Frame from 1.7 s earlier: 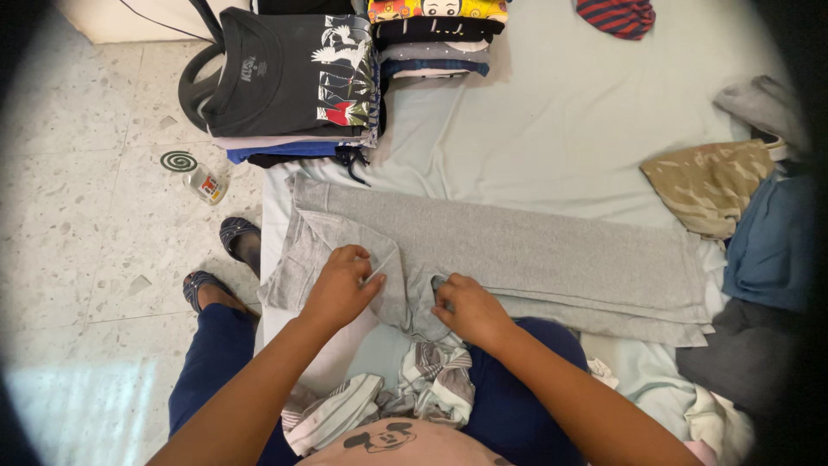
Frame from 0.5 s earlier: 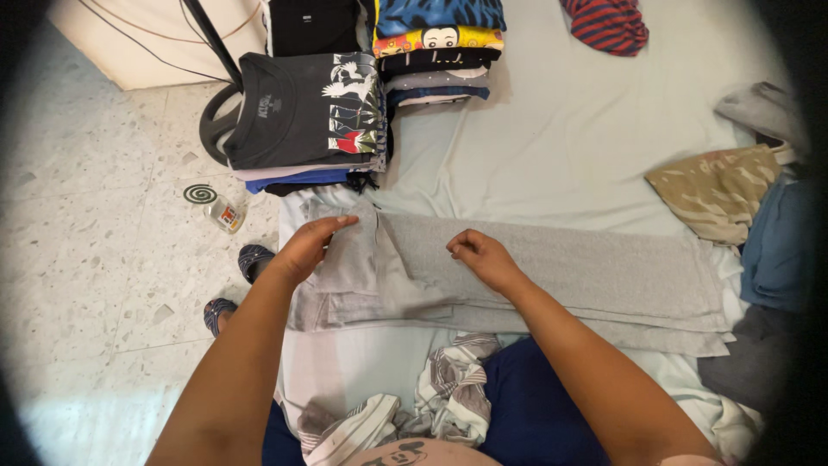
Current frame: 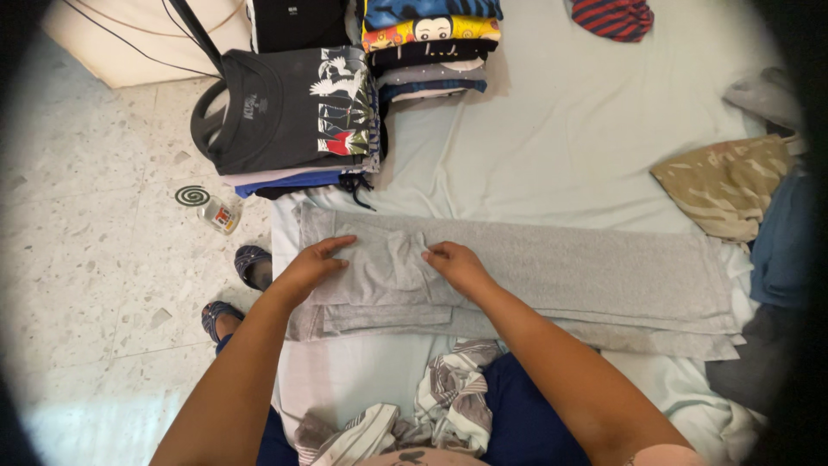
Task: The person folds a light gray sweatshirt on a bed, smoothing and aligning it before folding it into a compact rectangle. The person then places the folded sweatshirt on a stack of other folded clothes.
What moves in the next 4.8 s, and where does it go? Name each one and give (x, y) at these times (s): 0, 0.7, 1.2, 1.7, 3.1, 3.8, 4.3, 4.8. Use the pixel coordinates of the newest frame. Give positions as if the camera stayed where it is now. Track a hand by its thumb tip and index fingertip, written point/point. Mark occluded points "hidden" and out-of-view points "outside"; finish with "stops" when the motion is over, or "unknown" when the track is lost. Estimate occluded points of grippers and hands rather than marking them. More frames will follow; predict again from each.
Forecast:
left hand: (345, 266)/(354, 240) (327, 274)/(322, 238) (310, 290)/(317, 257) (406, 266)/(402, 238) (400, 256)/(384, 228) (335, 293)/(322, 264) (407, 260)/(392, 227) (414, 258)/(401, 225)
right hand: (425, 254)/(430, 247) (453, 254)/(462, 233) (455, 278)/(459, 244) (420, 264)/(403, 237) (408, 265)/(404, 232) (423, 271)/(420, 242) (444, 269)/(440, 236) (527, 258)/(531, 229)

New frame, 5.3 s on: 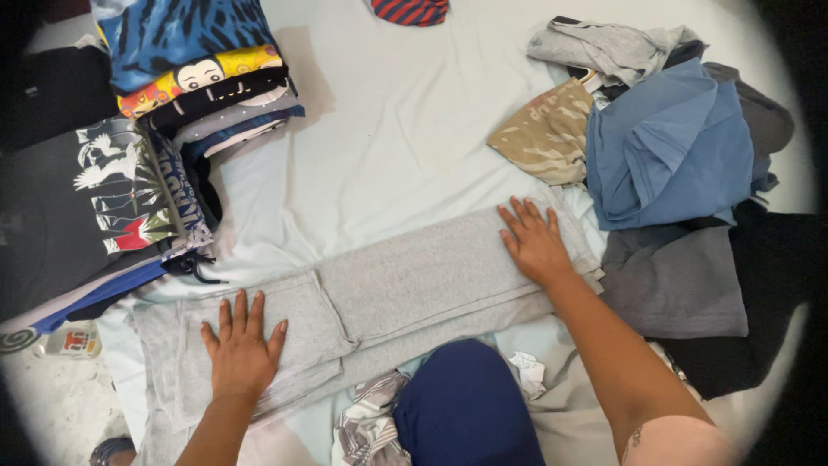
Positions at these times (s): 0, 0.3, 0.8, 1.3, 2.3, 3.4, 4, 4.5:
left hand: (283, 324)/(258, 293) (282, 324)/(257, 293) (515, 271)/(515, 234) (488, 329)/(488, 278) (466, 346)/(464, 295) (304, 428)/(280, 388) (250, 405)/(226, 371) (212, 409)/(187, 373)
right hand: (503, 234)/(502, 208) (528, 220)/(528, 194) (531, 220)/(531, 194) (526, 222)/(525, 196) (530, 257)/(533, 227) (355, 287)/(351, 249) (253, 375)/(235, 343) (248, 382)/(227, 351)

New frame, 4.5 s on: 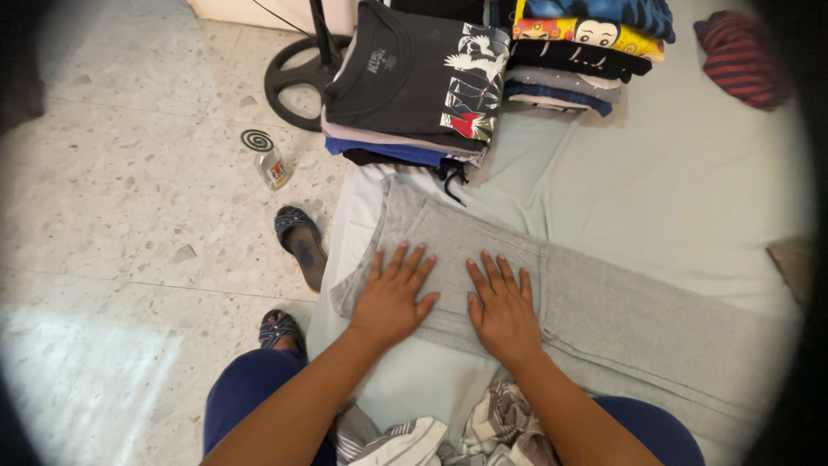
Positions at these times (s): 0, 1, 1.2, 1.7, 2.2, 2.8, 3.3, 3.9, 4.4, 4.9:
left hand: (435, 297)/(431, 258) (411, 239)/(406, 211) (392, 222)/(385, 197) (401, 223)/(391, 192) (444, 241)/(438, 211) (431, 231)/(416, 200) (426, 230)/(410, 198) (423, 227)/(407, 195) (462, 258)/(456, 223) (463, 267)/(464, 235)
right hand: (471, 297)/(471, 262) (422, 251)/(419, 216) (405, 232)/(393, 200) (401, 196)/(394, 173) (478, 246)/(478, 215) (477, 252)/(482, 220) (525, 264)/(528, 234) (475, 283)/(475, 247) (481, 272)/(485, 237) (470, 269)/(473, 237)

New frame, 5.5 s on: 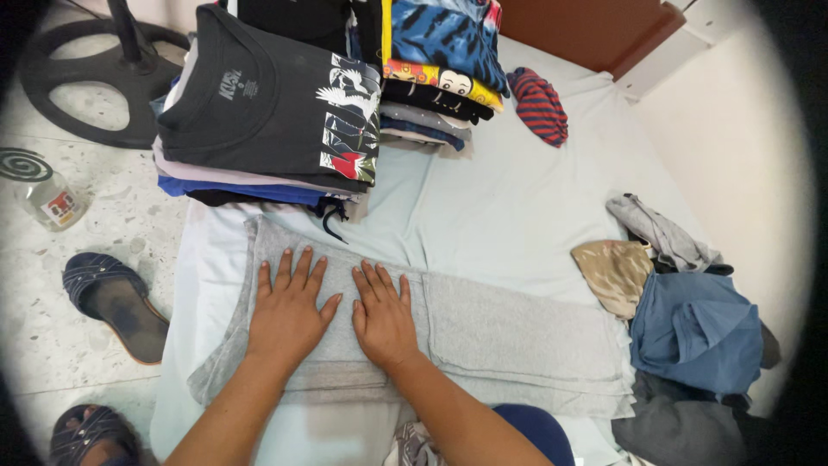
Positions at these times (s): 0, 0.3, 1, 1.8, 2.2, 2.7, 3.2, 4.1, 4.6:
left hand: (337, 296)/(319, 257) (321, 291)/(304, 253) (295, 283)/(276, 246) (310, 284)/(304, 250) (311, 278)/(302, 246) (285, 263)/(285, 241) (299, 278)/(293, 256) (430, 322)/(420, 284) (436, 320)/(437, 287)
right hand: (358, 302)/(356, 269) (356, 305)/(355, 271) (360, 305)/(359, 272) (320, 303)/(316, 264) (380, 291)/(381, 260) (294, 384)/(275, 343) (204, 440)/(195, 396) (442, 319)/(446, 288) (485, 324)/(491, 294)

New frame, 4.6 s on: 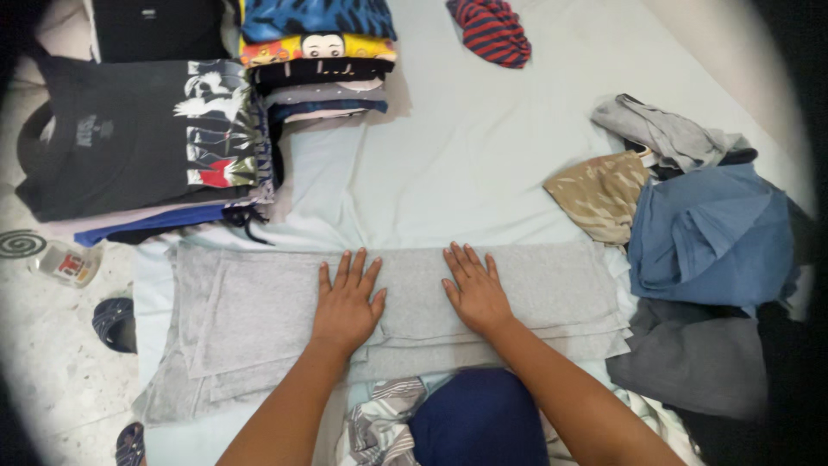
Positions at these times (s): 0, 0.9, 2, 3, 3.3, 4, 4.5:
light gray sweatshirt: (392, 311) (392, 311) (392, 311) (392, 311) (392, 311) (402, 310) (365, 313)
left hand: (382, 292)/(377, 258) (387, 290)/(383, 257) (527, 353)/(533, 306) (493, 311)/(480, 271) (493, 310)/(479, 270) (491, 310)/(476, 269) (420, 267)/(428, 263)
right hand: (445, 282)/(447, 249) (571, 266)/(577, 243) (575, 279)/(579, 253) (579, 281)/(585, 255) (585, 287)/(596, 264) (593, 290)/(595, 280) (453, 267)/(465, 228)

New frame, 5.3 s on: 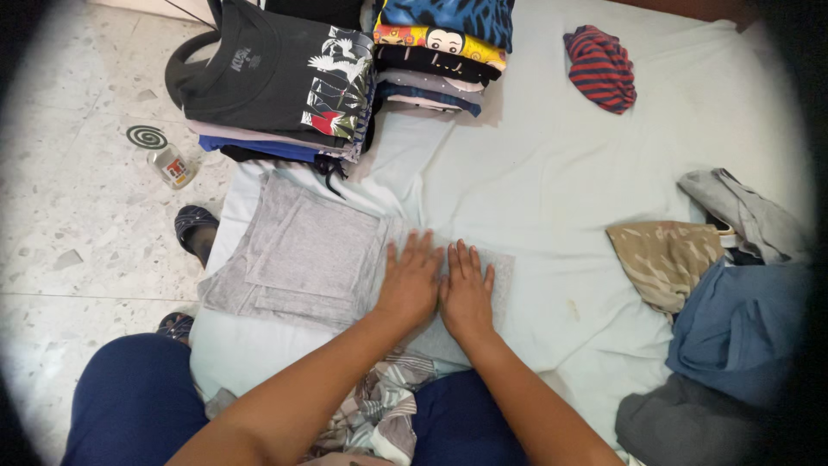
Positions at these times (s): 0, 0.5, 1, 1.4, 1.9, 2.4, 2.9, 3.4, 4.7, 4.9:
left hand: (429, 275)/(433, 246) (432, 281)/(427, 247) (443, 275)/(438, 244) (433, 265)/(425, 235) (429, 307)/(427, 266) (427, 265)/(419, 229) (453, 334)/(459, 293) (485, 358)/(491, 354) (431, 277)/(421, 240) (451, 290)/(446, 254)
right hand: (445, 280)/(453, 249) (444, 289)/(456, 255) (468, 282)/(478, 253) (484, 281)/(495, 254) (471, 334)/(474, 292) (485, 274)/(498, 246) (506, 285)/(522, 268) (506, 256)/(506, 254) (491, 291)/(508, 265) (478, 296)/(492, 266)

